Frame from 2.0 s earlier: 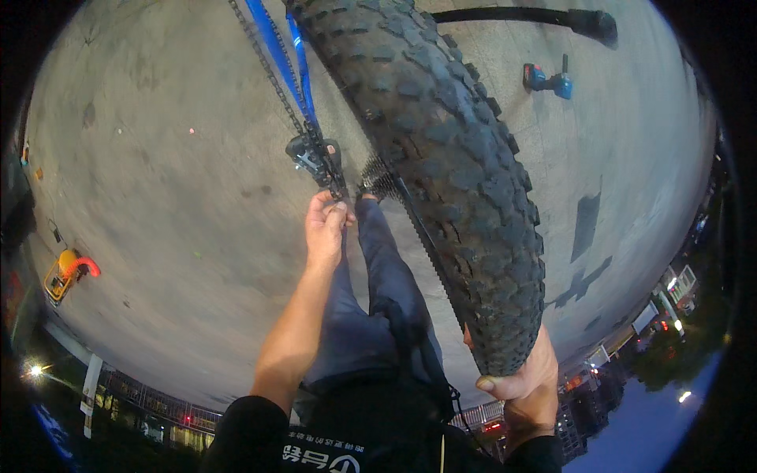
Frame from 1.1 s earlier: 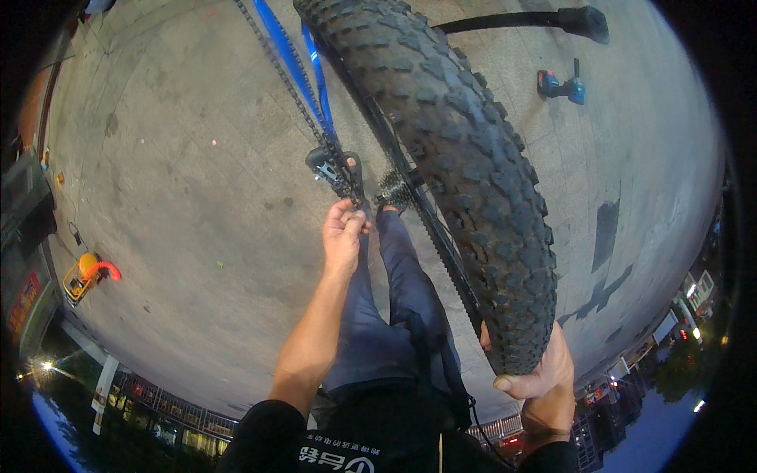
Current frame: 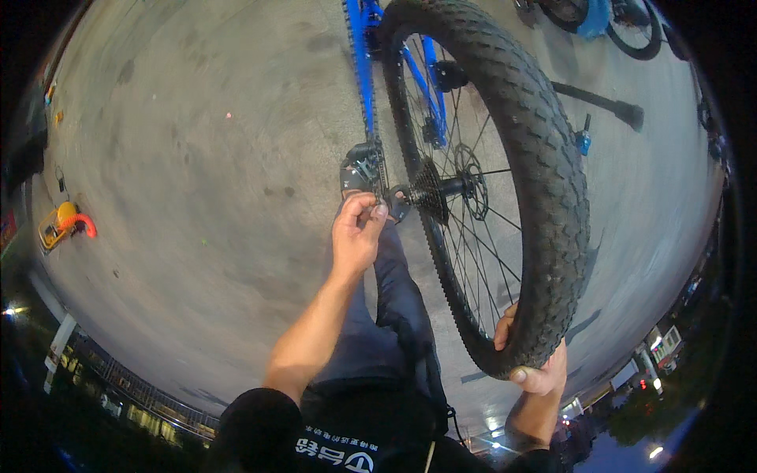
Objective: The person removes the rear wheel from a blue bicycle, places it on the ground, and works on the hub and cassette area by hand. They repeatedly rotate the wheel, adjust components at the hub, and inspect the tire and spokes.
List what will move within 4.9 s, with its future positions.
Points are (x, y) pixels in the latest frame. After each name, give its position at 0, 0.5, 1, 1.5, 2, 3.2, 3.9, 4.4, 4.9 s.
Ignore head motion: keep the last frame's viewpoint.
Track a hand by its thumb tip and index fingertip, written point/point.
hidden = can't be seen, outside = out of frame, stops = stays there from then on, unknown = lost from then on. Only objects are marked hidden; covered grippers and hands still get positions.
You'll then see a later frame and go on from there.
black bicycle wheel with knobby tire: (464, 186) (453, 188) (447, 188) (440, 188) (440, 183) (454, 179) (455, 183) (452, 203) (468, 234)
bicycle chain: (368, 112) (350, 118) (347, 102) (349, 90) (350, 85) (334, 108) (340, 92) stops
left hand: (380, 209)/(378, 203) (389, 183)/(388, 172) (395, 188)/(396, 168) (412, 207)/(407, 175) (404, 204)/(411, 176) (358, 128)/(362, 109) (340, 131)/(340, 112) (298, 232)/(296, 216) (322, 240)/(325, 230)
right hand: (515, 376)/(509, 330) (512, 383)/(514, 314) (517, 380)/(521, 310) (525, 380)/(532, 304) (522, 383)/(531, 307) (519, 389)/(530, 319) (517, 382)/(518, 318) (531, 372)/(523, 307) (500, 346)/(495, 311)

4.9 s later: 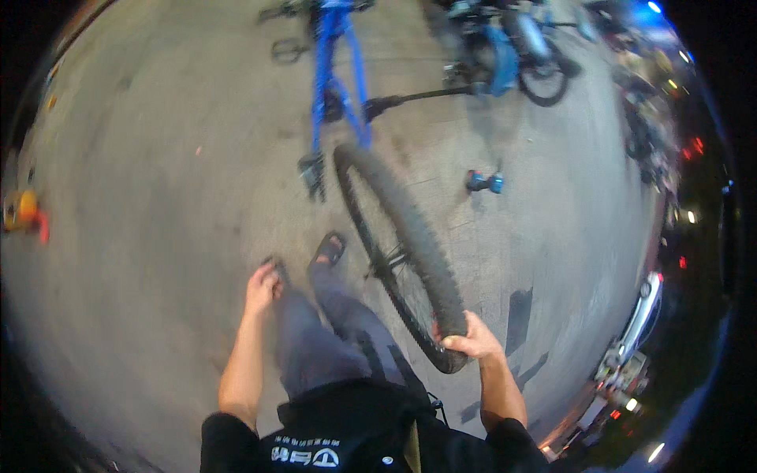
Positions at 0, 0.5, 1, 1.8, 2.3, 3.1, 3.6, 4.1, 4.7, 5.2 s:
black bicycle wheel with knobby tire: (402, 254) (373, 302) (288, 290) (275, 281) (271, 275) (271, 270) (273, 271) (266, 277) (271, 267) (264, 245)
left hand: (275, 275)/(277, 267) (289, 301)/(292, 291) (266, 288)/(283, 278) (226, 296)/(206, 300) (214, 290)/(205, 296) (216, 290)/(209, 289) (221, 290)/(212, 281) (231, 296)/(221, 281) (210, 287)/(203, 277) (186, 243)/(190, 244)
right hand: (444, 344)/(435, 322) (370, 336)/(381, 313) (292, 326)/(302, 300) (351, 344)/(357, 328) (381, 344)/(383, 339) (324, 395)/(315, 388) (310, 406)/(309, 403) (313, 429)/(309, 430) (325, 306)/(327, 305) (334, 262)/(333, 265)

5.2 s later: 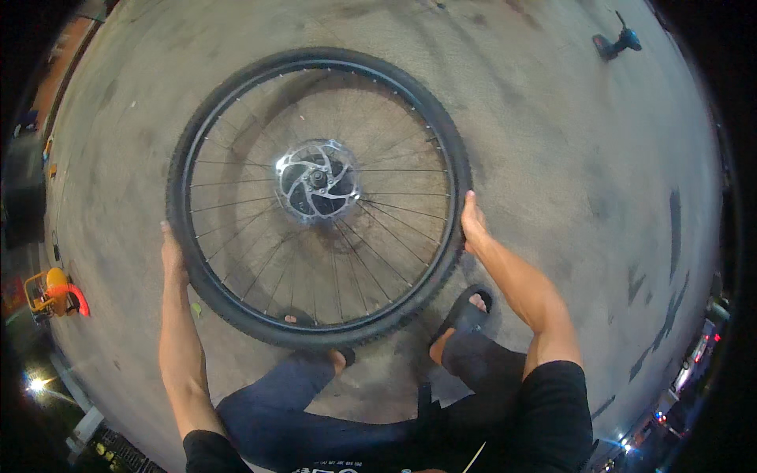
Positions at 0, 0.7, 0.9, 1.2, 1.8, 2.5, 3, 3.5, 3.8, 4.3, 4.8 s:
black bicycle wheel with knobby tire: (317, 186) (338, 179) stops
left hand: (162, 224)/(183, 233) (189, 202)/(209, 213) (194, 204)/(207, 221) (196, 202)/(206, 221) (196, 209)/(204, 217) (192, 211)/(204, 215) (196, 224)/(203, 222) stops
right hand: (470, 190)/(466, 205) (506, 193)/(499, 201) (502, 188)/(495, 204) (503, 187)/(495, 202) (501, 188)/(496, 199) (495, 192)/(484, 200) (491, 207)/(485, 206) stops

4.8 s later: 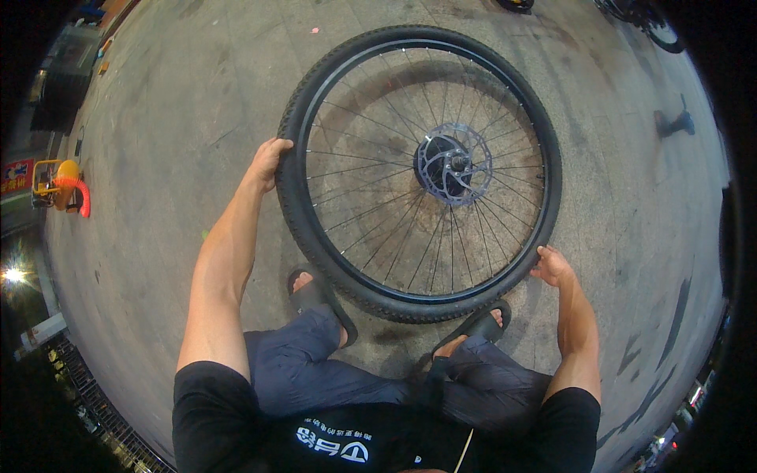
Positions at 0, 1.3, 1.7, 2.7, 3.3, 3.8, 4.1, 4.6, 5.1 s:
black bicycle wheel with knobby tire: (440, 167) (443, 165) (436, 168) (436, 169) (422, 167) (401, 161) (391, 166) (463, 132) (657, 199)
left hand: (290, 142)/(295, 143) (284, 127)/(298, 140) (287, 126)/(300, 138) (293, 125)/(303, 137) (286, 117)/(293, 114) (262, 76)/(277, 53) (335, 41)/(345, 47) (333, 68)/(343, 71) (533, 185)/(527, 175)
right hand: (537, 246)/(531, 245) (548, 192)/(551, 192) (473, 166)/(478, 159) (470, 166)/(472, 152) (484, 157)/(490, 150) (472, 154)/(472, 155) (459, 143)/(456, 143) (491, 107)/(483, 111) (623, 190)/(617, 191)

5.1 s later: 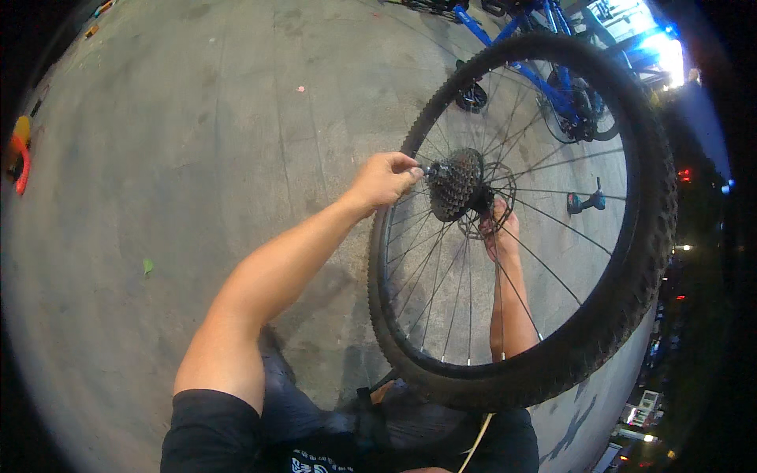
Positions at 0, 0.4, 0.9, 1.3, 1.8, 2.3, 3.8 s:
black bicycle wheel with knobby tire: (483, 199) (359, 148) (355, 146) (354, 151) (348, 143) (315, 119) (317, 117)
left hand: (374, 151)/(375, 148) (308, 125)/(316, 118) (303, 119)/(309, 113) (298, 124)/(301, 117) (294, 125)/(299, 114) (299, 126)/(302, 114) (301, 132)/(304, 120)
right hand: (455, 190)/(451, 191) (384, 163)/(388, 158) (387, 168)/(393, 163) (386, 185)/(397, 181) (377, 173)/(386, 168) (418, 196)/(428, 183) (315, 204)/(425, 200)

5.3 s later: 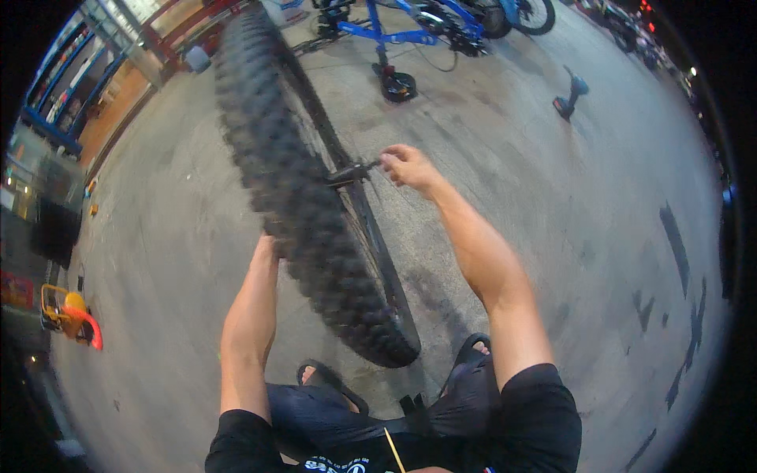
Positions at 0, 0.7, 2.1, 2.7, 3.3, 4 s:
black bicycle wheel with knobby tire: (319, 189) (312, 194) (308, 191) (342, 173) (339, 173) (334, 179)
left hand: (284, 201)/(290, 195) (287, 202)/(293, 202) (277, 206)/(285, 198) (116, 188)/(159, 149) (146, 215)/(127, 195) (140, 244)/(116, 229)
right hand: (371, 154)/(370, 160) (364, 169)/(363, 167) (364, 171)/(367, 174) (369, 177)/(369, 173) stops

